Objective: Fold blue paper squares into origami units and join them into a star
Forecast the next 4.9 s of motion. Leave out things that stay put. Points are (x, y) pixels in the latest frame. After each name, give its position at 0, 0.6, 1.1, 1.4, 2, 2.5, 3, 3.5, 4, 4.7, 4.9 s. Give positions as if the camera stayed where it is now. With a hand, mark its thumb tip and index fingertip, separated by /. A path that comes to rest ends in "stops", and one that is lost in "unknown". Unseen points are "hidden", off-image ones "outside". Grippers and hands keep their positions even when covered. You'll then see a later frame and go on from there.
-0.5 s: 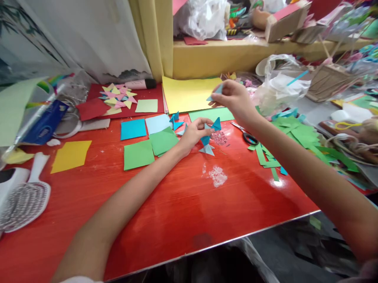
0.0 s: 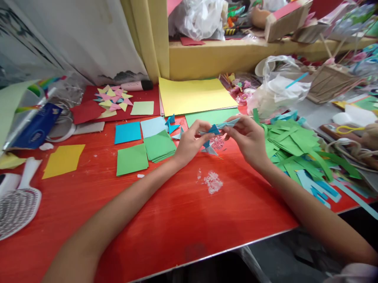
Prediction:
partly assembled blue origami star: (211, 138) (217, 134) (218, 134) (218, 134) (217, 135) (216, 137) (216, 138) (216, 139) (216, 139) (220, 141) (220, 141)
light blue origami unit: (229, 123) (240, 128) (237, 134) (238, 135) (235, 139) (233, 142) (232, 145) (233, 148) (232, 144) (237, 137) (237, 139)
left hand: (215, 134)/(211, 130) (212, 135)/(218, 133) (215, 136)/(219, 134) (215, 136)/(218, 135) (213, 136)/(218, 134) (213, 137)/(218, 135) (212, 137)/(217, 136) (214, 139)/(218, 136) (212, 138)/(216, 136) (217, 139)/(218, 139) (218, 140)/(219, 139)
right hand: (225, 128)/(227, 123) (234, 134)/(235, 128) (233, 137)/(231, 135) (232, 137)/(230, 136) (232, 140)/(227, 142) (231, 142)/(221, 140) (235, 142)/(220, 142) (236, 143)/(222, 143) (236, 140)/(223, 139) (236, 138)/(227, 138) (237, 139)/(226, 139)

